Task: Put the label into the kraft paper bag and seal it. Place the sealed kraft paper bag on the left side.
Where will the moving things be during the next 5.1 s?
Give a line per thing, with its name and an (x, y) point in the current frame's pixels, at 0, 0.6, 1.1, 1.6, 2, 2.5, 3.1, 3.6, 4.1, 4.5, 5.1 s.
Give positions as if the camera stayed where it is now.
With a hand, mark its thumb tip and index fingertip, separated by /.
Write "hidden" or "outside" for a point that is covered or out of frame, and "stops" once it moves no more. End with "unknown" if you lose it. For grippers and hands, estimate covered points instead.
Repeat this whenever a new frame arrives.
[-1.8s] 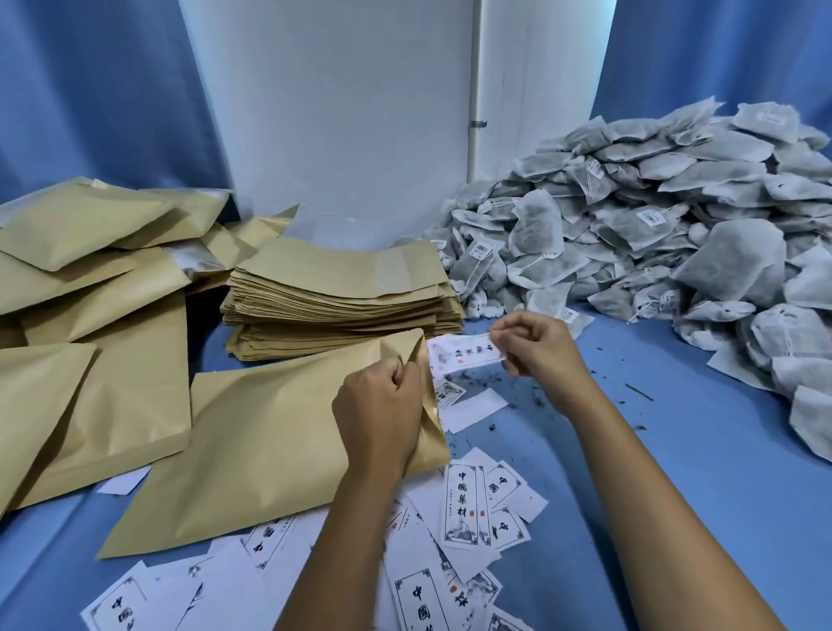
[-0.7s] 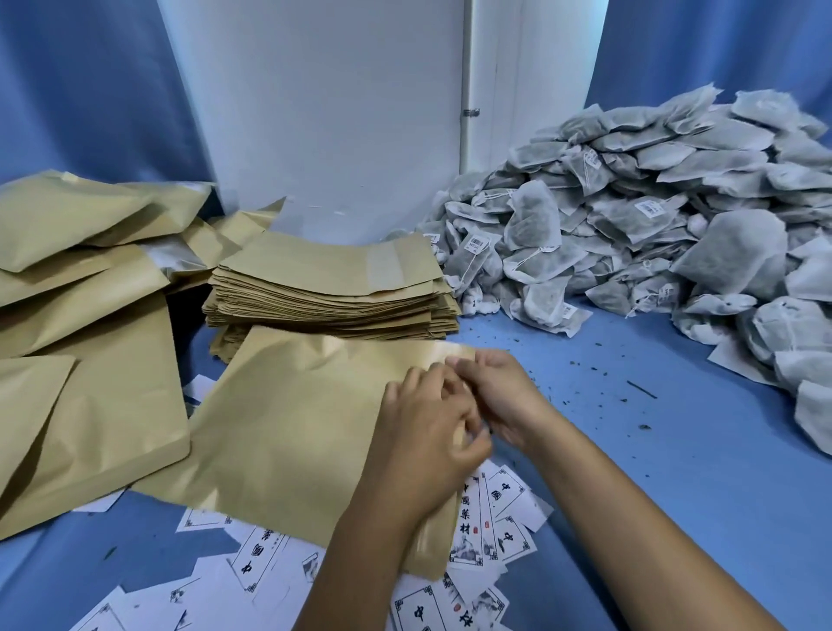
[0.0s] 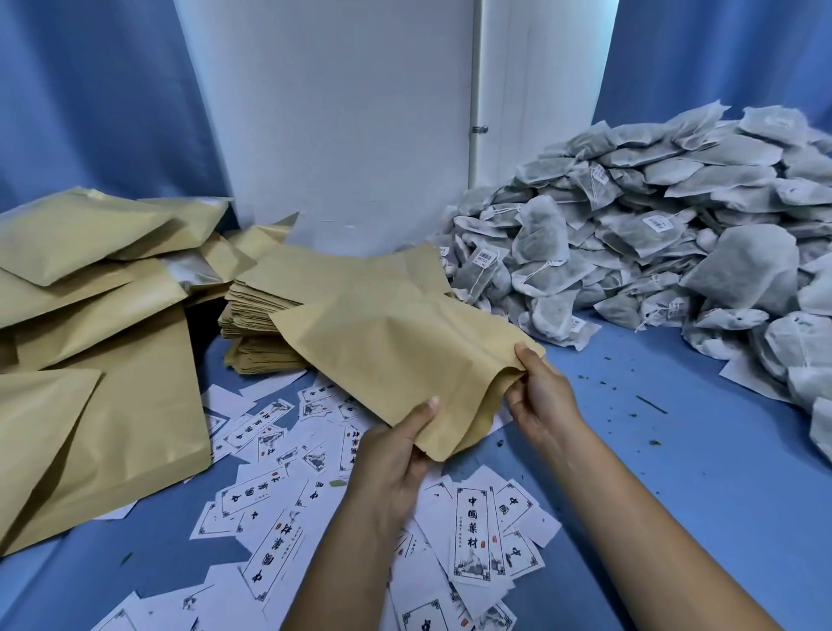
kraft paper bag: (403, 358) (398, 360) (394, 359) (390, 360) (392, 357) (399, 356) (400, 356) (405, 357) (421, 356) (423, 335) (304, 291)
left hand: (443, 402)/(448, 407) (432, 428)/(418, 419) (429, 430)/(422, 418) (430, 430)/(420, 421) (432, 421)/(422, 407) (443, 422)/(439, 414) (440, 429)/(441, 430) (442, 435)/(427, 441) (448, 443)/(434, 448) (432, 424)/(431, 426) (203, 391)/(199, 381)
right hand: (511, 347)/(508, 346) (499, 361)/(505, 371) (483, 380)/(493, 386) (469, 386)/(471, 386) (454, 391)/(454, 388) (449, 402)/(448, 398) (445, 409)/(442, 397) (492, 364)/(491, 368) (533, 352)/(536, 358) (513, 359)/(510, 353) (344, 338)/(351, 329)

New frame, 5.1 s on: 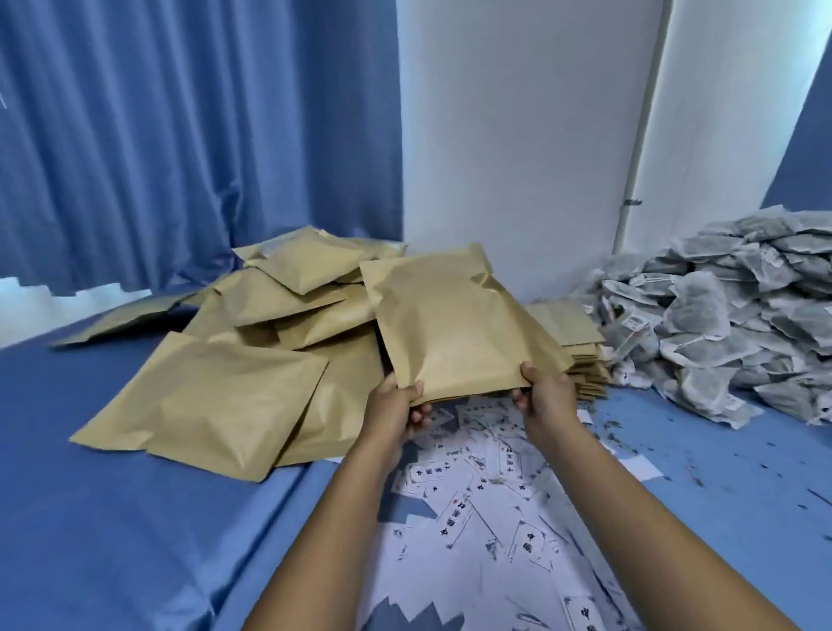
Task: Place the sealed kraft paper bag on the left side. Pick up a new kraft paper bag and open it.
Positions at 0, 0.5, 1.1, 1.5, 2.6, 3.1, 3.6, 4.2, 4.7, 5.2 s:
kraft paper bag: (455, 325) (302, 262) stops
kraft paper bag: (562, 323) (562, 323) (470, 303) (520, 286) (605, 391) (598, 386) (584, 397) (588, 402) (597, 412) (597, 414)
left hand: (414, 386)/(414, 378) (308, 279)/(310, 293) (395, 327)/(393, 350) (442, 315)/(450, 309) (668, 474)/(642, 448) (622, 441)/(618, 451) (646, 452)/(619, 450) (611, 431)/(607, 445) (627, 434)/(603, 442) (574, 430)/(579, 451)
right hand: (514, 368)/(519, 362) (406, 314)/(431, 296) (479, 350)/(476, 353) (496, 374)/(498, 374) (631, 430)/(614, 440) (635, 413)/(608, 427) (629, 429)/(612, 441) (612, 427)/(608, 448) (610, 450)/(607, 451) (617, 451)/(626, 453)

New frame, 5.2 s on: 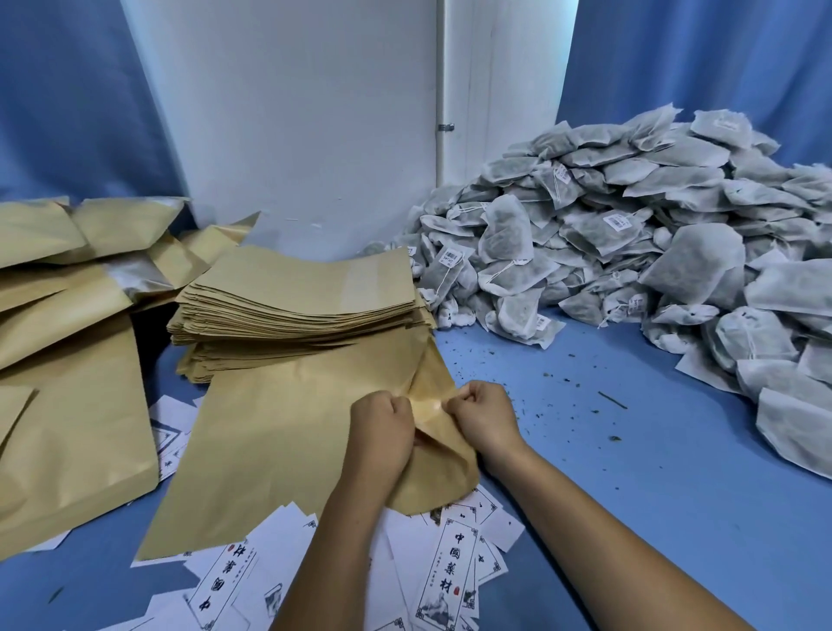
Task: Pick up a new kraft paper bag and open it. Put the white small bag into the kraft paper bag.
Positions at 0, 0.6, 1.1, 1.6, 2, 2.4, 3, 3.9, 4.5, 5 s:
kraft paper bag: (306, 436) (303, 414) (321, 394) (335, 431) (348, 403) (345, 406) (328, 411) (364, 394) (363, 383) (374, 405)
small white sachet: (525, 317) (525, 317) (525, 317) (525, 317) (513, 312) (517, 284) (483, 345) hidden hidden hidden
small white sachet: (506, 230) (506, 230) (506, 230) (506, 230) (506, 230) (506, 230) (506, 230) (506, 230) (533, 274) (515, 341)
left hand: (392, 399)/(393, 426) (424, 336)/(406, 345) (469, 316)/(456, 322) (427, 297)/(419, 299) (438, 284)/(418, 313) (432, 303)/(418, 330) (424, 299)/(418, 319) (447, 294)/(436, 318) (448, 293)/(442, 316) (466, 299)/(461, 324)
right hand: (443, 406)/(448, 409) (415, 391)/(418, 398) unknown

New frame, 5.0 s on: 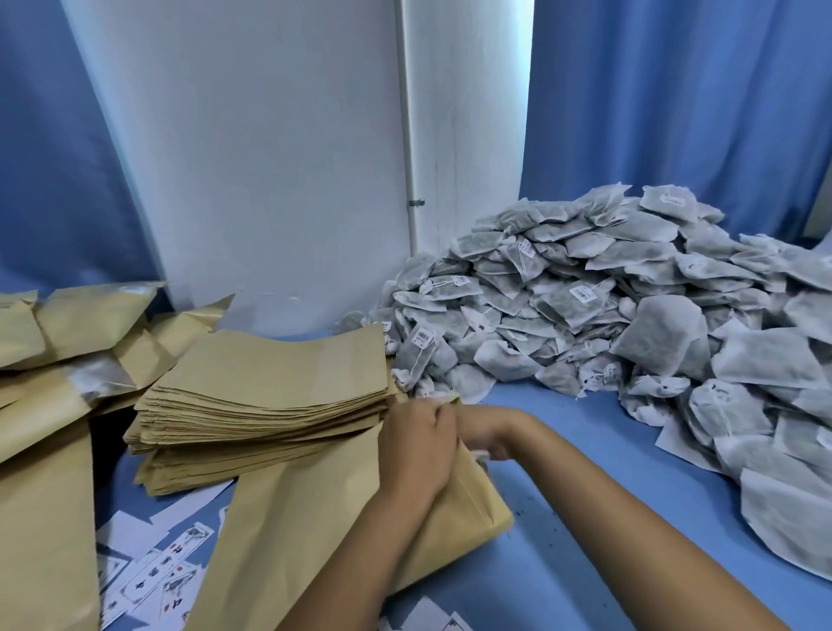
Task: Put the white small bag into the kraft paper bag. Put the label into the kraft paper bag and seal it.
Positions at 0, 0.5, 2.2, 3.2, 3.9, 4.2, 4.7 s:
kraft paper bag: (338, 527) (309, 511) (133, 612) (134, 611) (179, 597) (168, 585) (213, 546)
white paper label: (424, 539) (424, 539) (418, 541) (351, 538) hidden hidden hidden
left hand: (434, 398)/(428, 428) (374, 386)/(363, 420) (307, 489)/(276, 519) (306, 497)/(278, 529) (350, 514)/(328, 555) (310, 489)/(296, 536) (386, 522)/(364, 553)
right hand: (438, 443)/(439, 449) (442, 332)/(428, 345) (422, 547)/(413, 517) (352, 513)/(362, 540) unknown

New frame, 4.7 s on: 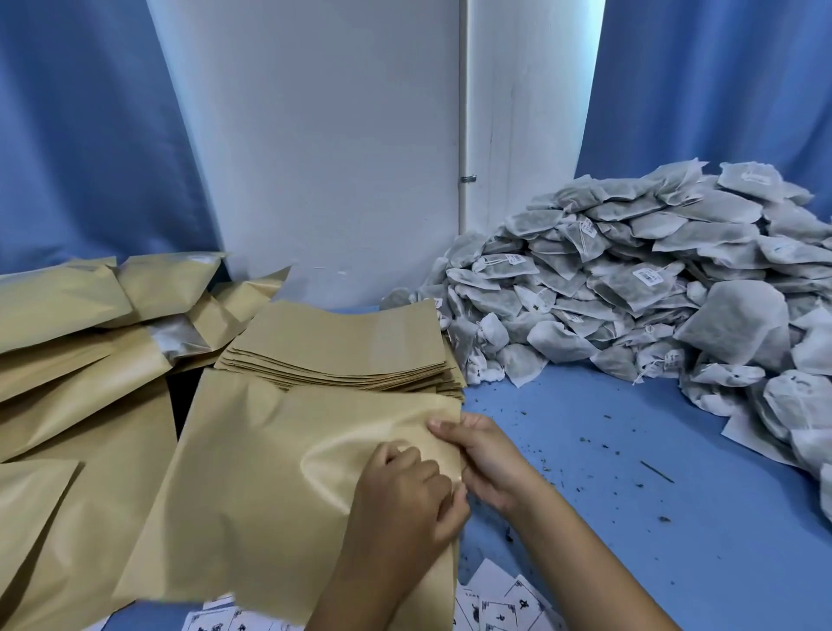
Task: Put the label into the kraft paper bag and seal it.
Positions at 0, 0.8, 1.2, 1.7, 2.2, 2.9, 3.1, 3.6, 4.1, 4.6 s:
kraft paper bag: (299, 494) (395, 374) (392, 382) (390, 384) (391, 385) (388, 385) (387, 385) (383, 385) (393, 383) (390, 386)
left hand: (459, 486)/(438, 513) (410, 421)/(399, 396) (404, 465)/(400, 459) (393, 456)/(392, 461) (391, 458)/(390, 462) (392, 459)/(393, 465) (395, 459)/(399, 466) (393, 457)/(397, 464) (400, 456)/(405, 466) (405, 460)/(406, 468)
right hand: (425, 427)/(411, 425) (498, 371)/(484, 364) (495, 395)/(498, 403) (476, 403)/(483, 412) (457, 414)/(467, 418) (426, 437)/(432, 437) (413, 448)/(416, 445) (396, 456)/(399, 454) (419, 437)/(421, 440) (458, 406)/(460, 408)

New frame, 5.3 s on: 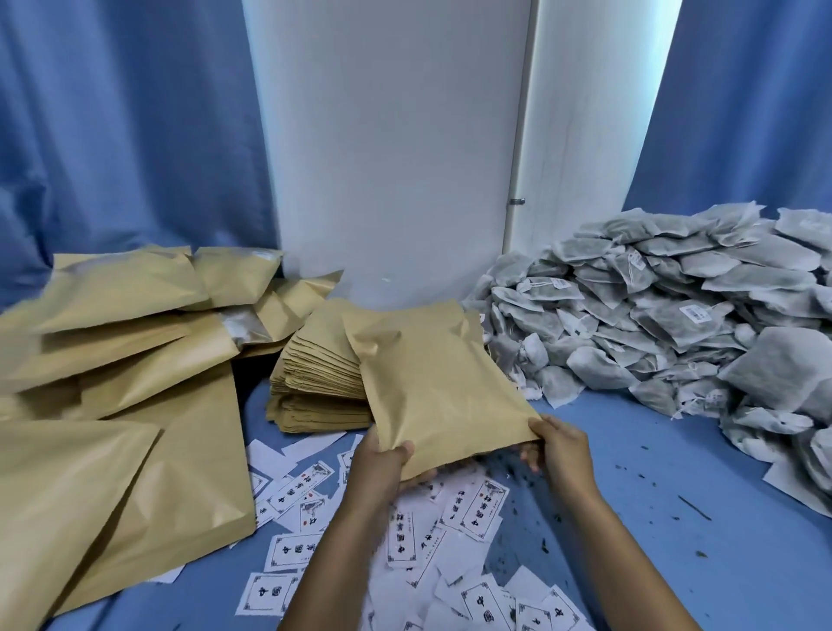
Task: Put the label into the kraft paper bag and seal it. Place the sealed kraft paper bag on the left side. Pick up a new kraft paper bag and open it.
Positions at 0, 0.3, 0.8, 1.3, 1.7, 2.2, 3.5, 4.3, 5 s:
kraft paper bag: (435, 384) (369, 330) (180, 273) stops
kraft paper bag: (325, 328) (325, 328) (325, 328) (406, 348) (395, 362) (393, 338) (383, 517) (373, 527) (368, 487)
left hand: (410, 448)/(404, 427) (320, 399)/(311, 367) (100, 313)/(102, 308) (196, 350)/(182, 348) (294, 355)/(292, 360) (309, 350)/(299, 350) (536, 489)/(497, 499) (499, 474)/(491, 509) (494, 469)/(481, 499)
right hand: (533, 426)/(521, 432) (456, 371)/(455, 354) (251, 314)/(254, 299) (399, 401)/(385, 395) (383, 414)/(375, 413) (392, 362)/(401, 359) (510, 455)/(477, 462) (508, 473)/(492, 485) (502, 471)/(496, 476)

